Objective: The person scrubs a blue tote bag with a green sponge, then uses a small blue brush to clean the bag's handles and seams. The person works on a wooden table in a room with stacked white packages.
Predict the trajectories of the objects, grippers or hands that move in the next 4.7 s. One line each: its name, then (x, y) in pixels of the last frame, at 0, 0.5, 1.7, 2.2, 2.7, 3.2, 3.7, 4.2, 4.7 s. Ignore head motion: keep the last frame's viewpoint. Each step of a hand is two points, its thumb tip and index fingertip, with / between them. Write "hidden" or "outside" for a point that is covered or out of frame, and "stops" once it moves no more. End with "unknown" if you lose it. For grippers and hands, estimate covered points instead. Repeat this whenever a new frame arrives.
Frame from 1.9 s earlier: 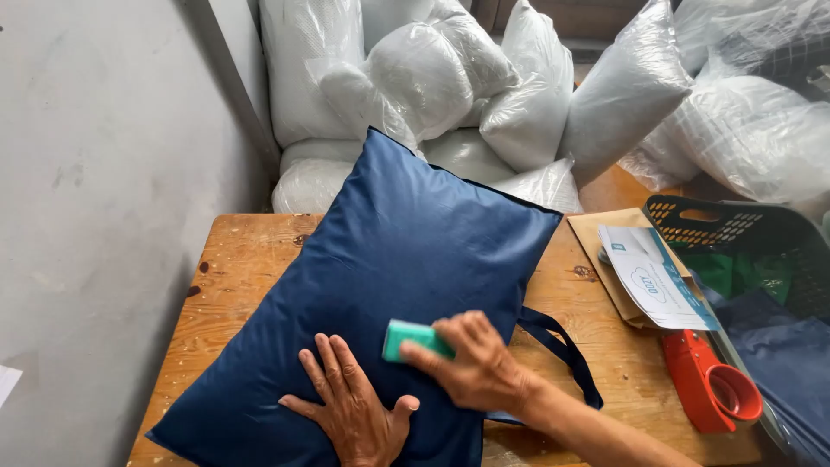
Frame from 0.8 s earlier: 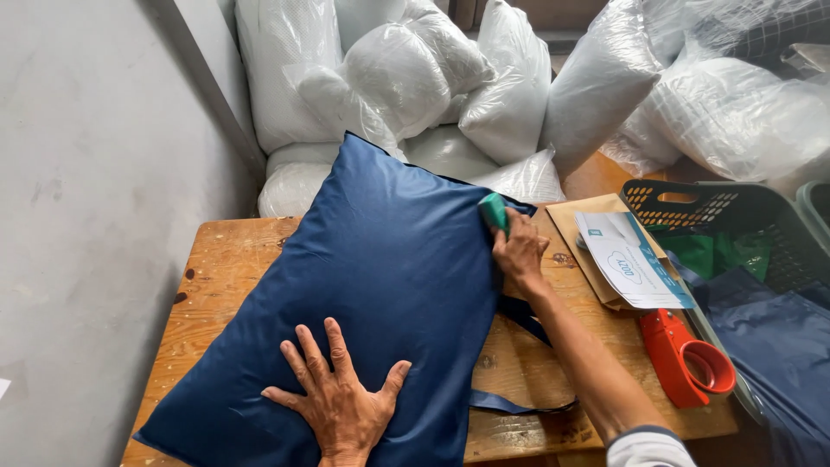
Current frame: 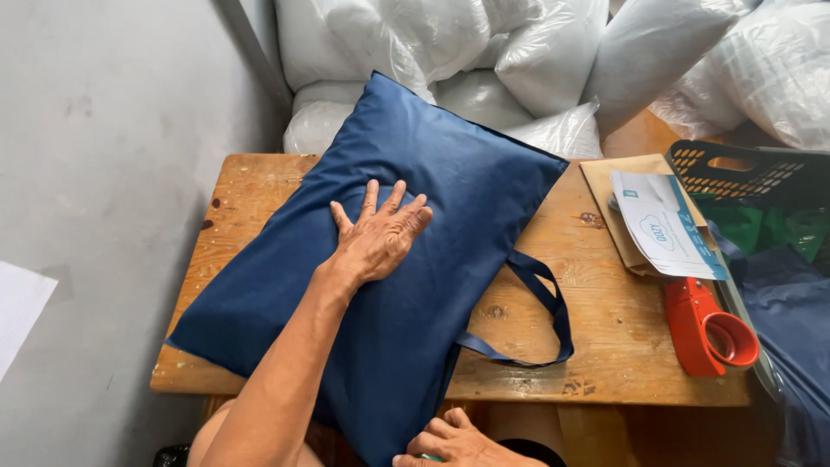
stuffed navy blue tote bag: (379, 259) (360, 289) (354, 272) (356, 278) (368, 287) (368, 273) stops
small green scrub brush: (428, 458) (428, 238) (303, 461) (298, 317) (348, 192) (248, 390) (277, 266) (275, 219) (256, 261)
left hand: (427, 208)/(423, 195) (316, 207)/(361, 195) (251, 217)/(276, 221) (195, 213)/(241, 211) (211, 238)/(247, 250) (175, 228)/(231, 252) (154, 236)/(227, 258) (131, 238)/(213, 265) (124, 240)/(215, 261)
right hand: outside/(387, 455) (435, 257)/(438, 218) outside/(294, 447) (314, 339)/(291, 299) (349, 215)/(343, 174) (267, 407)/(225, 381) (284, 291)/(270, 260) (283, 224)/(288, 217) (268, 293)/(258, 249)

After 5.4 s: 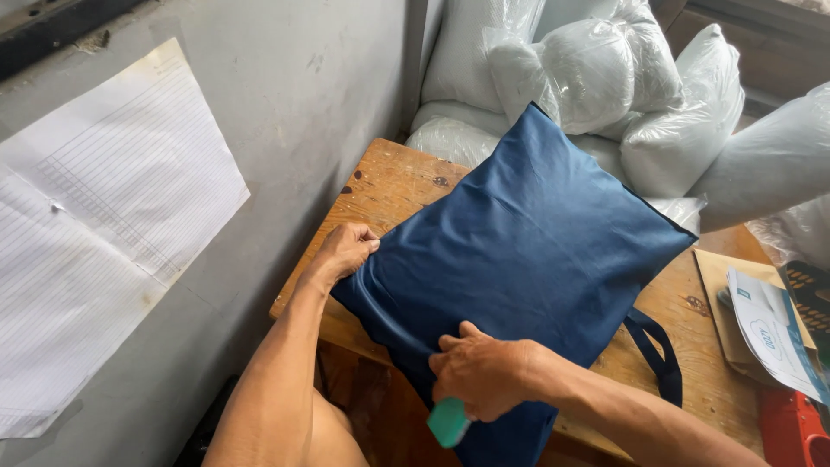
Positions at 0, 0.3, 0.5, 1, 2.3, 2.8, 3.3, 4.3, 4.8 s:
stuffed navy blue tote bag: (515, 279) (515, 281) (508, 277) (506, 280) (526, 288) (523, 285) (517, 282) (512, 261) (507, 257)
small green scrub brush: (450, 420) (429, 315) outside (500, 397) (553, 349) (550, 308) (647, 231) (611, 176) (580, 159)
left hand: (376, 244)/(373, 254) (373, 234)/(369, 244) (371, 229)/(369, 238) (371, 229)/(369, 233) (538, 315)/(509, 231) (530, 325)/(503, 236) (531, 335)/(515, 232) (551, 372)/(572, 270) (550, 376)/(581, 256)
right hand: (471, 411)/(450, 408) (449, 331)/(422, 299) (519, 459)/(505, 463) (517, 421)/(492, 380) (553, 363)/(544, 349) (554, 324)/(540, 299) (637, 244)/(670, 216) (609, 177)/(616, 163) (579, 167)/(582, 147)

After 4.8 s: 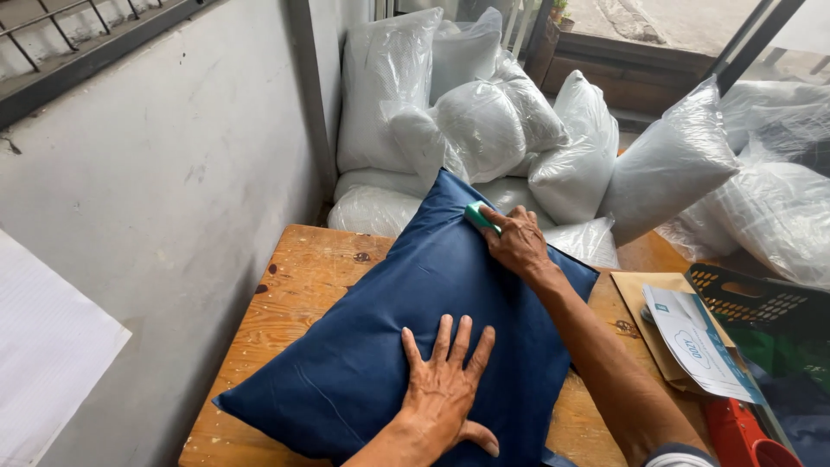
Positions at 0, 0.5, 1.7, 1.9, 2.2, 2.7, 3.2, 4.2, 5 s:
stuffed navy blue tote bag: (428, 337) (435, 329) (432, 325) (433, 325) (431, 328) (430, 332) (428, 326) (447, 324) (453, 323)
small green scrub brush: (482, 218) (352, 324) (376, 277) (407, 248) (473, 201) (473, 225) (438, 314) (551, 256) (549, 294)
left hand: (501, 452)/(491, 329) (483, 378)/(422, 327) (480, 378)/(420, 312) (479, 377)/(418, 309) (479, 374)/(417, 307) (477, 374)/(416, 306) (475, 374)/(410, 322) (492, 391)/(430, 301) (478, 392)/(420, 302)
right hand: (482, 226)/(482, 206) (358, 334)/(338, 323) (388, 292)/(359, 275) (429, 257)/(395, 245) (476, 206)/(472, 191) (474, 238)/(470, 214) (449, 330)/(422, 308) (555, 259)/(555, 243) (550, 321)/(567, 292)

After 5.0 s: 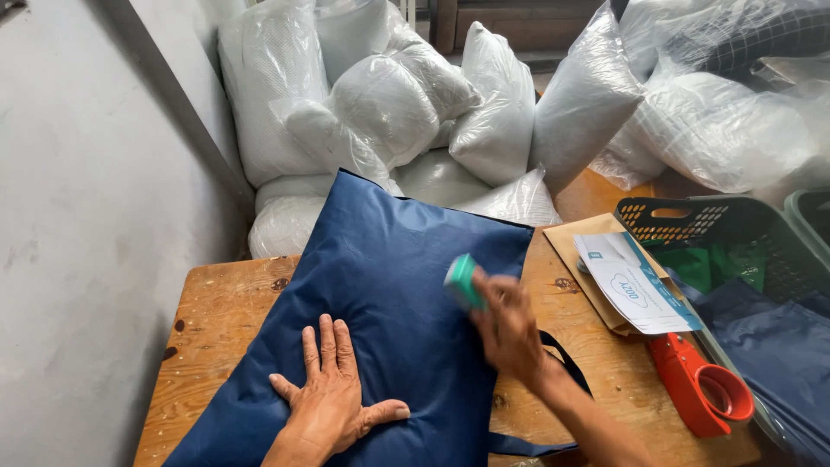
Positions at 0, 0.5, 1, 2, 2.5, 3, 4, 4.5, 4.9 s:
stuffed navy blue tote bag: (376, 337) (373, 337) (361, 355) (332, 353) (334, 353) (331, 366) (339, 352) (340, 338) (344, 340)
small green scrub brush: (467, 282) (515, 214) (468, 233) (504, 450) outside (484, 455) (489, 344) (528, 358) (515, 309)
left hand: (414, 406)/(337, 324) (414, 411)/(337, 326) (433, 465)/(378, 359) (394, 374)/(325, 309) (392, 364)/(325, 305) (440, 367)/(398, 295) (461, 363)/(453, 305) (468, 372)/(460, 310) (473, 373)/(462, 309)
right hand: (477, 306)/(481, 277) (512, 220)/(530, 197) (469, 238)/(479, 233) (508, 461)/(500, 429) outside/(433, 466) outside/(510, 412) (483, 345)/(505, 297) (515, 369)/(523, 332) (502, 313)/(521, 270)

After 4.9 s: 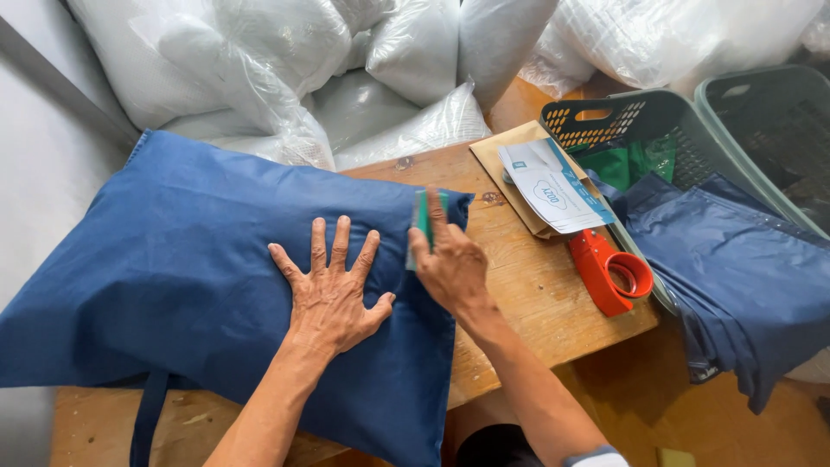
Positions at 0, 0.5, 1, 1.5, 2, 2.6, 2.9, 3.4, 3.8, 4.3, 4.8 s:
stuffed navy blue tote bag: (246, 285) (245, 281) (245, 281) (238, 279) (236, 285) (245, 304) (244, 310) (246, 313) (243, 312) (224, 298) (215, 293)
small green scrub brush: (427, 227) (453, 234) (420, 208) (460, 212) (444, 219) (490, 281) (359, 324) outside (414, 389) (387, 321) (359, 394)
left hand: (392, 296)/(375, 235) (397, 298)/(383, 240) (397, 299)/(383, 240) (395, 299)/(382, 239) (392, 299)/(379, 238) (388, 296)/(371, 237) (331, 286)/(303, 237) (333, 281)/(306, 229) (298, 339)/(257, 253) (312, 289)/(275, 220) (299, 268)/(277, 214)
right hand: (415, 232)/(429, 186) (440, 246)/(445, 212) (415, 207)/(416, 173) (450, 222)/(452, 193) (432, 225)/(446, 186) (480, 298)/(496, 250) (376, 338)/(358, 303) outside (420, 402)/(417, 361) (401, 340)/(389, 296) (378, 383)/(350, 381)

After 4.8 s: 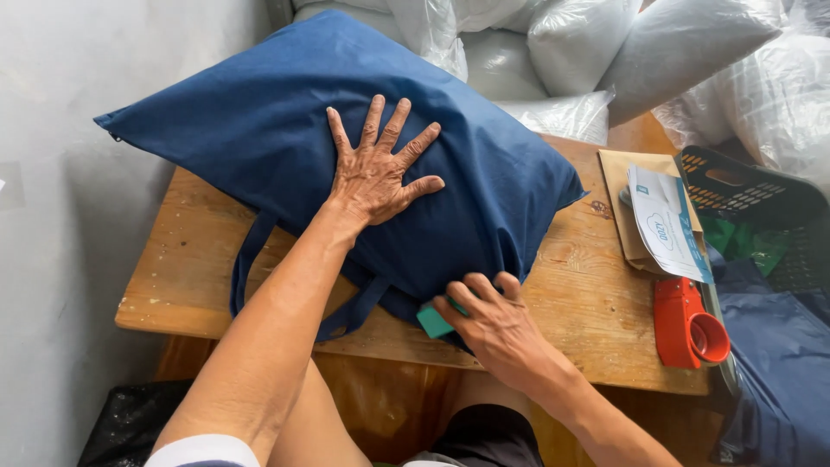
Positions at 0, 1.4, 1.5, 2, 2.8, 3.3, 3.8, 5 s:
stuffed navy blue tote bag: (357, 169) (395, 179) (395, 184) (393, 169) (399, 173) (394, 178) (401, 179) (410, 172)
small green scrub brush: (444, 317) (506, 287) (504, 288) (539, 207) (302, 241) (549, 221) (282, 244) (357, 299)
left hand: (442, 181)/(439, 125) (204, 142)/(190, 148) (216, 139)/(183, 139) (244, 218)/(186, 189) (224, 256)/(190, 266) (241, 278)/(203, 273) (245, 268)/(204, 298) (358, 166)/(357, 122)
right hand: (464, 315)/(440, 301) (497, 298)/(521, 278) (498, 297)/(523, 275) (532, 224)/(560, 198) (308, 260)/(325, 239) (530, 230)/(565, 224) (283, 262)/(247, 242) (368, 315)/(354, 286)

